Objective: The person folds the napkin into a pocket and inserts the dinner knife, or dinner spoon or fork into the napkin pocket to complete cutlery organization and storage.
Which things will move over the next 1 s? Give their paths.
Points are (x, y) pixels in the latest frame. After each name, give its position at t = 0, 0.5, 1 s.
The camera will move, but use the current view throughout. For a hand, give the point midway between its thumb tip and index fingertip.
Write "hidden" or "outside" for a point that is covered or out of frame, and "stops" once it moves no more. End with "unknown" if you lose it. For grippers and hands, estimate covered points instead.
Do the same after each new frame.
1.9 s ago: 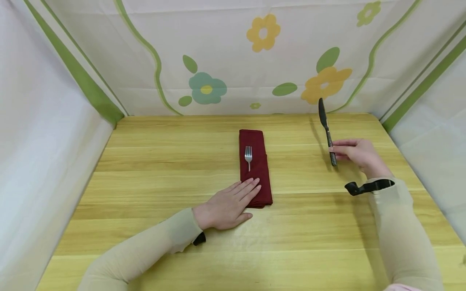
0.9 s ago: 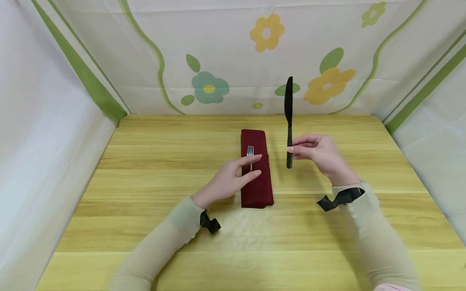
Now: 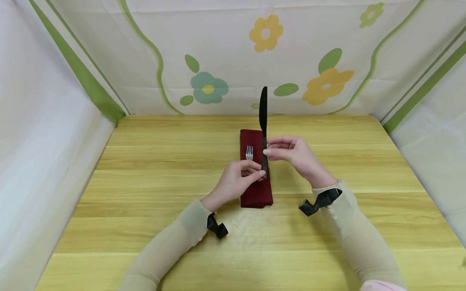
black dinner knife: hidden (267, 138) (276, 124)

